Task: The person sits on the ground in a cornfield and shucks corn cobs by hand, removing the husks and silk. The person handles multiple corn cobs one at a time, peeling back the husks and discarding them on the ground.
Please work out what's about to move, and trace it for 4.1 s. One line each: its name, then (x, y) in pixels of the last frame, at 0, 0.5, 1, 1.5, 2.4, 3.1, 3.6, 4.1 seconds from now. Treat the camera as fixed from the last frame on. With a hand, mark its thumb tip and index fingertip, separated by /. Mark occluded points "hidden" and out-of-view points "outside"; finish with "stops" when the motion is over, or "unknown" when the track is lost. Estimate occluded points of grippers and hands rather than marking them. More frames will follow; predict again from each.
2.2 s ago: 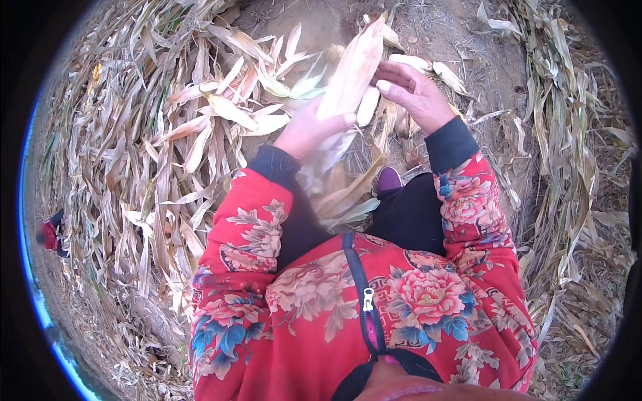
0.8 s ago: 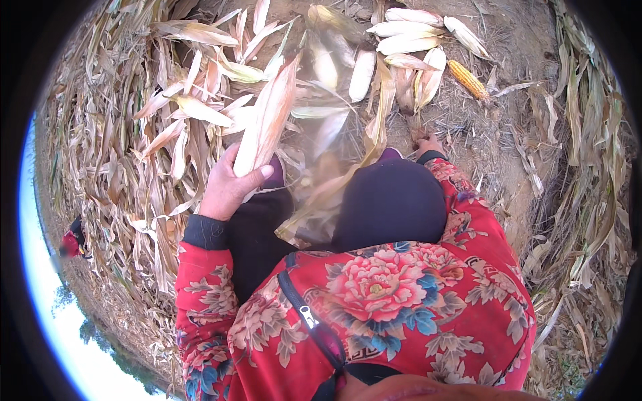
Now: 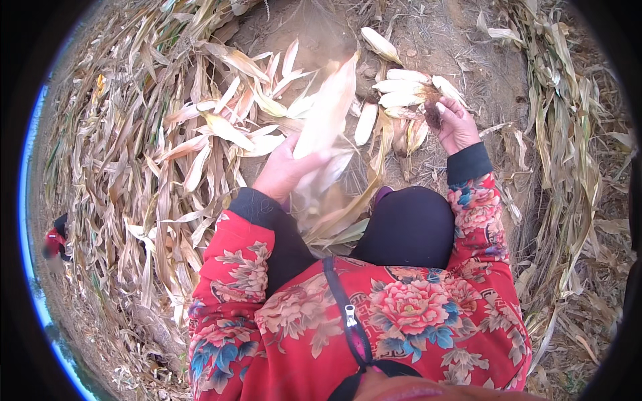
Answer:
large corn ear with pale husk: (329, 108) (317, 91) (318, 95) stops
clump of brown corn silk: (432, 113) (358, 96) (357, 100) (349, 107) (347, 105) (348, 106) (354, 100) (393, 91)
left hand: (328, 152)/(322, 138) (321, 134)/(333, 114) (317, 133)/(333, 118) (316, 131)/(333, 117) (317, 131)/(331, 115) (312, 127)/(325, 114) (314, 130)/(327, 114) (319, 134)/(325, 116)
right hand: (441, 107)/(437, 98) (342, 99)/(348, 88) (362, 93)/(362, 88) (352, 99)/(351, 94) (349, 100)/(351, 93) (350, 101)/(351, 94) (361, 93)/(362, 85) (400, 76)/(396, 71)

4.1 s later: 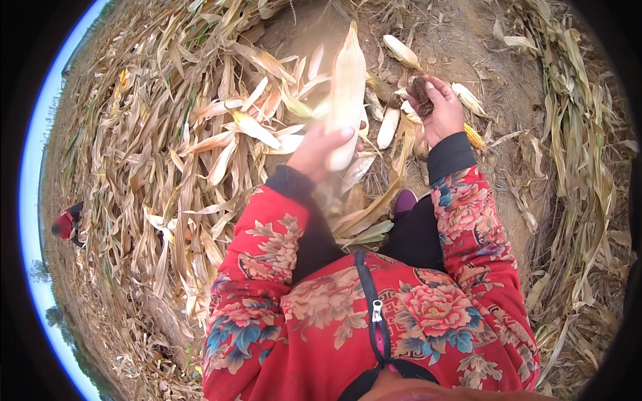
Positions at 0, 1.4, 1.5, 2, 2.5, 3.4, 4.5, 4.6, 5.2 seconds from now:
large corn ear with pale husk: (346, 97) (366, 106) (369, 102) (327, 103) (267, 123) (357, 125) (279, 111) (270, 109) (257, 114)
clump of brown corn silk: (420, 95) (396, 104) (397, 102) (384, 104) (409, 114) (411, 108) (440, 105) (431, 108) (486, 109)
bunch of pinkish corn husk leaves: hidden hidden hidden hidden (343, 121) hidden (381, 109) (370, 111) (354, 108)
left hand: (350, 131)/(355, 117) (359, 140)/(336, 108) (358, 136)/(335, 105) (343, 109)/(367, 107) (228, 121)/(253, 105) (353, 108)/(362, 121) (235, 103)/(272, 97) (224, 101)/(261, 95) (227, 97)/(245, 99)
right hand: (427, 81)/(423, 77) (401, 78)/(389, 74) (400, 78)/(389, 74) (384, 84)/(374, 84) (418, 84)/(408, 86) (405, 73)/(393, 77) (453, 75)/(441, 82) (446, 77)/(434, 87) (505, 82)/(494, 79)

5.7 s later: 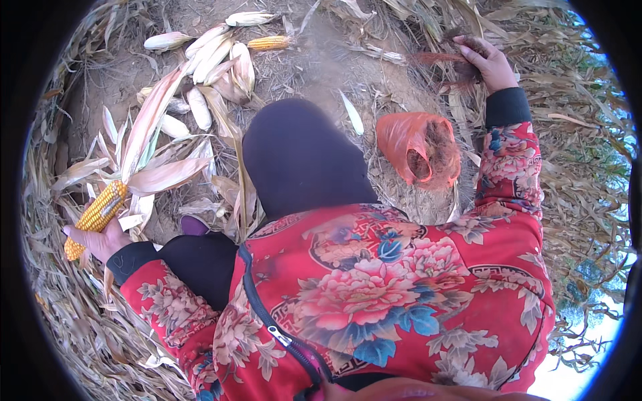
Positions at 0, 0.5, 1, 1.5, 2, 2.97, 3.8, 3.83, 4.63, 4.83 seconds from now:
large corn ear with pale husk: (97, 218) (98, 222) (103, 213) (146, 173) (149, 151) (147, 191) (154, 200) (153, 200) (157, 160) (141, 169)
clump of brown corn silk: (465, 67) (437, 142) hidden hidden hidden hidden hidden hidden hidden hidden
bunch of pinkish corn husk leaves: (152, 140) (153, 151) (159, 143) (97, 189) (81, 147) (70, 203) (83, 223) (83, 224) (59, 215) (71, 161)
left hand: (67, 230)/(85, 205) (70, 226)/(86, 210) (81, 213)/(89, 204) (153, 169)/(120, 156) (91, 174)/(101, 163) (72, 192)/(83, 172) (87, 207)/(92, 208) (88, 207)/(93, 208) (66, 202)/(77, 195) (67, 176)/(92, 147)
right hand: (462, 48)/(455, 41) (447, 150)/(448, 135) (442, 147)/(447, 139) (135, 136)/(140, 161) (147, 169)/(144, 129) (146, 202)/(152, 190) (149, 218)/(159, 194) (149, 219)/(159, 196) (144, 175)/(155, 172) (150, 194)/(150, 170)

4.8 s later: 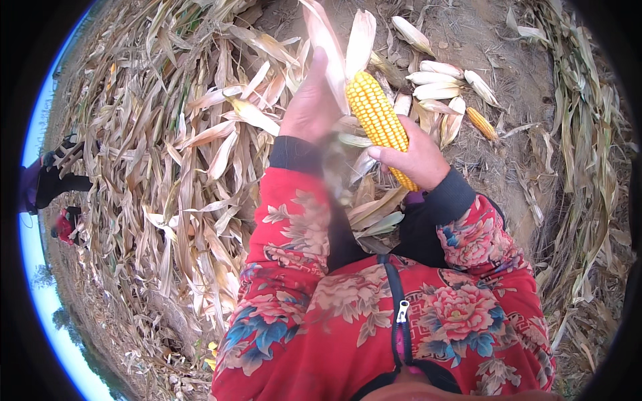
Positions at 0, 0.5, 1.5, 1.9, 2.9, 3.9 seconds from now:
large corn ear with pale husk: (381, 126) (366, 146) (383, 137) (312, 136) hidden hidden
bunch of pinkish corn husk leaves: (333, 45) (289, 60) (215, 112) (229, 158) stops
left hand: (317, 48)/(349, 58) (303, 61)/(313, 69) (231, 136)/(196, 138) (324, 112)/(310, 97) (264, 264)/(264, 263) (300, 137)/(304, 127)
right hand: (373, 149)/(378, 130) (369, 171)/(363, 154) (368, 139)/(373, 138) (348, 183)/(348, 143) (400, 159)/(394, 146) (498, 187)/(494, 183)

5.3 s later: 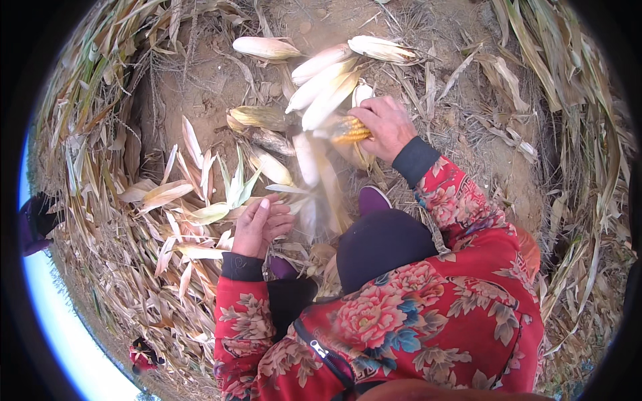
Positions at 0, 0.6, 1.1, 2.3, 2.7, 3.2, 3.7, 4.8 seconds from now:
small yellow corn cob: (346, 129) (277, 196) (246, 179) (251, 284) (260, 268) (275, 244) (236, 282) hidden
left hand: (266, 202)/(277, 198) (279, 215)/(279, 205) (258, 208)/(251, 191) (230, 264)/(238, 248) (214, 253)/(219, 251) (215, 257)/(216, 264) (264, 283)/(236, 258) (231, 323)/(229, 320)
right hand: (365, 132)/(357, 114) (395, 58)/(394, 48) (388, 69)/(398, 59) (246, 290)/(244, 265) (259, 272)/(256, 249) (281, 222)/(276, 204) (251, 285)/(247, 254) (320, 144)/(318, 138)

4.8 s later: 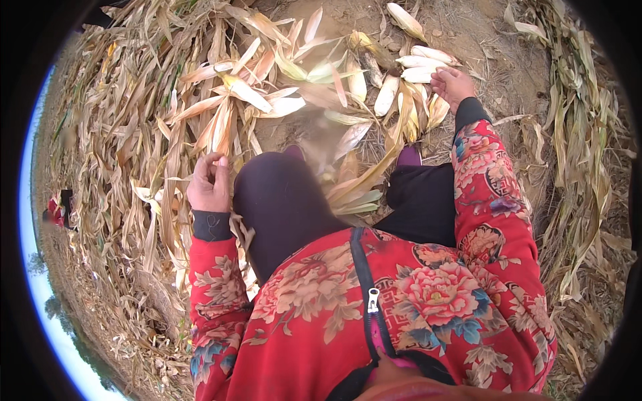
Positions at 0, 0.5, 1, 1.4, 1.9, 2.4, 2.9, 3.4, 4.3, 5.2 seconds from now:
corn ear with tan husk and dark silk: (437, 108) (437, 108) (446, 115) (445, 97) (408, 87) (376, 58) (391, 61) (368, 70) (378, 67) (357, 60)
left hand: (225, 161)/(225, 159) (329, 69)/(329, 66) (328, 65)/(329, 62) (343, 77)/(341, 74) (376, 100)/(384, 59) (394, 94)/(387, 72) (395, 109)/(373, 70) (363, 66)/(376, 79) (364, 60)/(374, 70) (343, 49)/(368, 58)
right hand: (437, 70)/(434, 70) (446, 111)/(445, 112) (427, 126)/(437, 136) (444, 94)/(441, 101) (436, 100)/(430, 95) (432, 54)/(424, 53) (412, 64)/(414, 57) (416, 54)/(411, 40) (408, 52)/(408, 51) (368, 88)/(366, 81)

